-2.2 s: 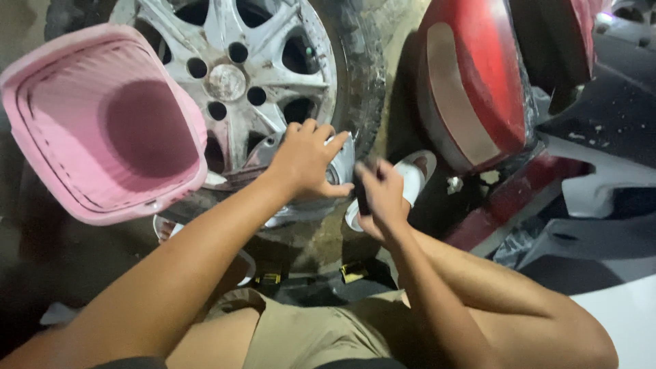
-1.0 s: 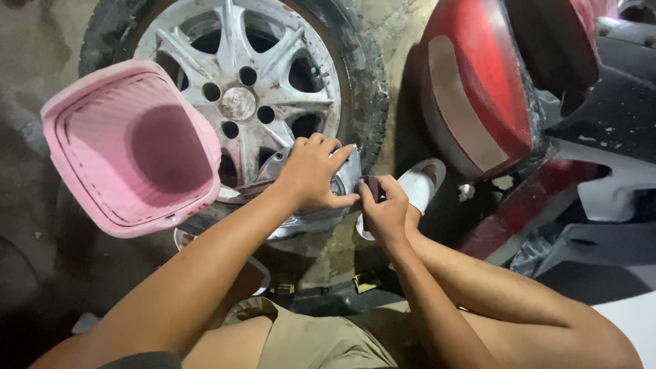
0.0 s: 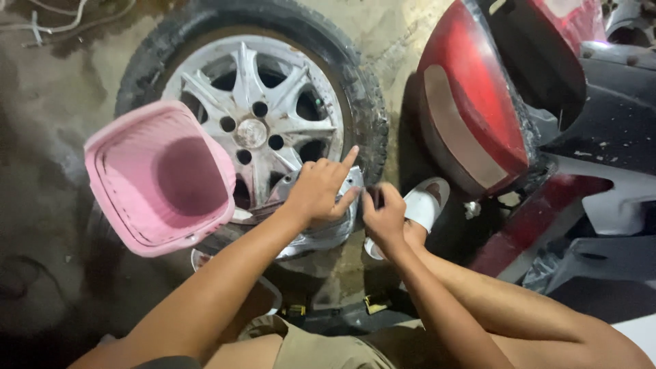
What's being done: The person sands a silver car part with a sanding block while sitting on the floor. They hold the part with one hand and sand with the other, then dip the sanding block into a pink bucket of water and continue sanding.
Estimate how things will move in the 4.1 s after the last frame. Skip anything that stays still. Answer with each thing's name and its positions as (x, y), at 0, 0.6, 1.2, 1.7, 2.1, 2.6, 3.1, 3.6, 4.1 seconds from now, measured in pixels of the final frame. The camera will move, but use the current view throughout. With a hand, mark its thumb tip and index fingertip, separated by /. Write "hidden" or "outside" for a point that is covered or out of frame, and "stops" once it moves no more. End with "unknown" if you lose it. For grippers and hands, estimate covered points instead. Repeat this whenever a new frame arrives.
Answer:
silver finned engine cover: (316, 210) (314, 213) (314, 209) (316, 210) (316, 211) (318, 209) (314, 219) (306, 221) (306, 221)
dark brown sanding block: (374, 197) (373, 183) (375, 214) (375, 221) (378, 217) (378, 213) (404, 218) (388, 243) (389, 243)
left hand: (357, 192)/(355, 150) (358, 195)/(354, 147) (363, 208)/(354, 147) (365, 207)/(353, 147) (365, 206)/(350, 147) (365, 205)/(351, 149) (354, 184)/(348, 150) (199, 159)/(190, 156) (202, 173)/(188, 168)
right hand: (364, 193)/(370, 198) (362, 177)/(371, 188) (364, 207)/(373, 217) (367, 211)/(375, 225) (367, 210)/(375, 221) (367, 203)/(371, 205) (402, 185)/(398, 182) (389, 213)/(383, 237) (387, 219)/(385, 232)

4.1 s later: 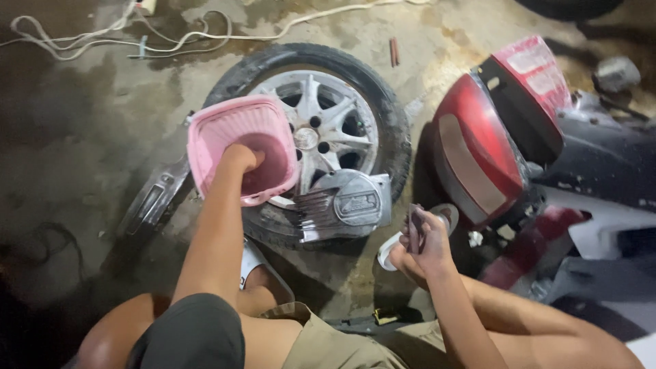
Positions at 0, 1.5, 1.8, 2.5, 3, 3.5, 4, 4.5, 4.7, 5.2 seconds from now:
dark brown sanding block: (414, 229) (397, 213) (398, 188) (395, 210) (399, 216) (403, 222) (407, 228) (403, 227) (402, 225) (397, 185)
left hand: (261, 161)/(246, 159) (375, 187)/(368, 175) stops
right hand: (414, 207)/(411, 219) (390, 209)/(395, 210) (390, 185)/(397, 189) (400, 220)/(394, 185) (408, 223)/(392, 192) (407, 252)/(394, 223) (400, 223)/(404, 216) (394, 224)/(403, 219) (394, 218)/(401, 213) (390, 186)/(396, 183)

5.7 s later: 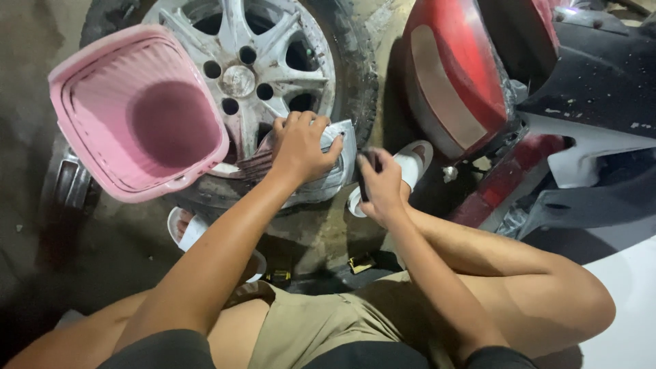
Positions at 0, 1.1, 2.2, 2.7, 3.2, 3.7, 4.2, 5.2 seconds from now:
silver finned engine cover: (308, 164) (310, 166) (302, 163) (308, 164) (313, 167) (308, 166) (297, 177) (306, 165)
dark brown sanding block: (367, 169) (359, 205) hidden hidden hidden (405, 144) (416, 133) (351, 67)
left hand: (339, 138)/(327, 124) (340, 138)/(328, 124) (337, 128)/(321, 96) (334, 128)/(315, 92) (336, 131)/(317, 93) (345, 142)/(334, 106) (331, 170)/(319, 116) (337, 190)/(328, 132)
right hand: (360, 154)/(364, 147) (360, 222)/(358, 172) (369, 167)/(347, 125) (357, 152)/(359, 159) (367, 185)/(355, 132) (402, 153)/(400, 125) (402, 161)/(405, 125) (343, 97)/(333, 68)

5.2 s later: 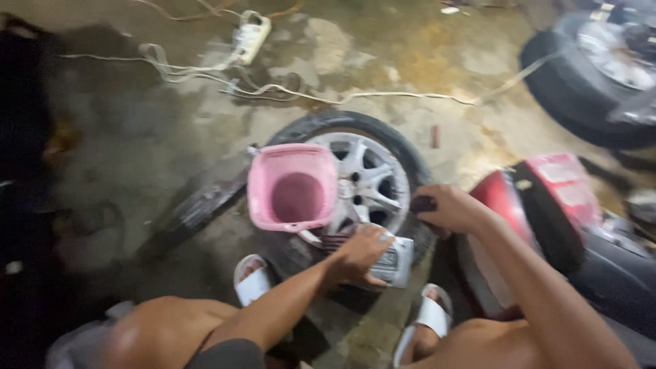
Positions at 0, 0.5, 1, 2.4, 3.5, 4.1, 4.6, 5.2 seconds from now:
silver finned engine cover: (371, 256) (341, 260) (285, 277) (208, 217) (255, 227) (239, 212) (292, 164) (336, 126)
dark brown sanding block: (423, 204) (362, 179) (290, 188) (310, 186) hidden (395, 169) (395, 175) (403, 149)
pink plastic bucket: (293, 188) (293, 188) (293, 188) (320, 173) (405, 187) stops
left hand: (387, 285)/(396, 238) (360, 287)/(363, 237) (283, 301)/(292, 256) (220, 214)/(176, 201) (261, 229)/(232, 206) (246, 209)/(208, 188) (304, 206)/(263, 135) (323, 88)/(308, 88)
right hand: (416, 217)/(413, 200) (347, 184)/(349, 170) (282, 206)/(287, 188) (345, 184)/(359, 180) (390, 200)/(390, 181) (393, 184)/(403, 177) (384, 188)/(396, 166) (418, 152)/(416, 137)

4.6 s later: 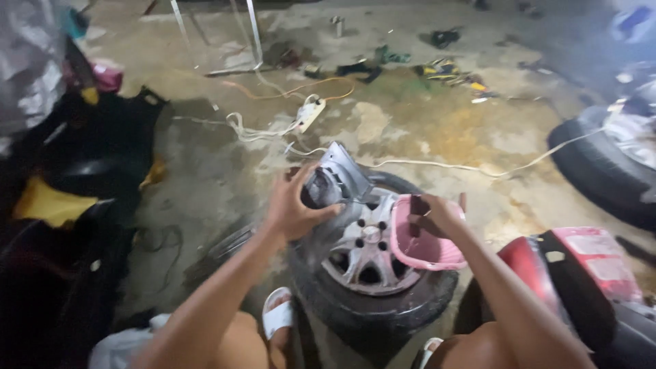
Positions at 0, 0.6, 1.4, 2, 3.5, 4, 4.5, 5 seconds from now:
silver finned engine cover: (334, 182) (370, 164) (375, 159) (371, 168) (356, 176) (366, 160) (331, 182) (335, 216)
dark brown sanding block: (417, 213) (424, 191) (404, 149) (407, 162) (400, 198) (404, 207) hidden hidden
left hand: (339, 213)/(316, 162) (363, 134)/(352, 136) (355, 131)/(353, 142) (347, 136)/(339, 157) (348, 147)/(331, 154) (374, 182)/(350, 150) (338, 183)/(299, 166) (345, 210)/(309, 196)
right hand: (406, 222)/(418, 206) (436, 193)/(436, 183) (396, 147)/(418, 159) (397, 154)/(413, 160) (397, 192)/(394, 184) (395, 214)/(402, 209) (410, 240)/(407, 238) (412, 247)/(412, 242)

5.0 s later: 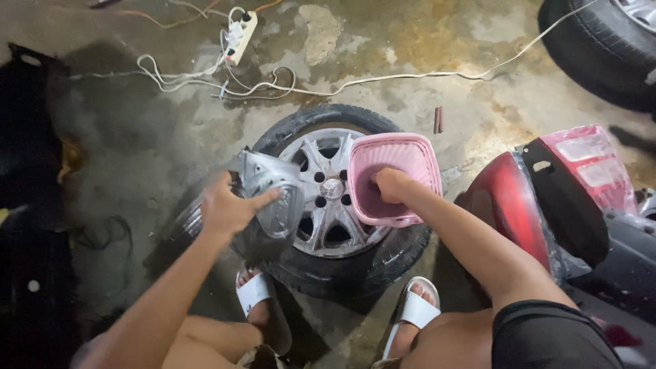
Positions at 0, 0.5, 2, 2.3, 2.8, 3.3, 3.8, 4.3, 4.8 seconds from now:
silver finned engine cover: (271, 200) (300, 225) (322, 226) stops
dark brown sanding block: hidden hidden (343, 194) (335, 197) (384, 179) (390, 178) (386, 179) (389, 167) (387, 162)
left hand: (278, 192)/(233, 180) (288, 203)/(260, 213) (298, 212)/(289, 223) stops
right hand: (383, 195)/(382, 188) (381, 197)/(379, 179) (366, 207)/(341, 195) (358, 205)/(339, 200) (397, 191)/(381, 179) (406, 192)/(391, 179) (394, 190)/(392, 180) (384, 174)/(391, 162) (380, 166)/(379, 159)

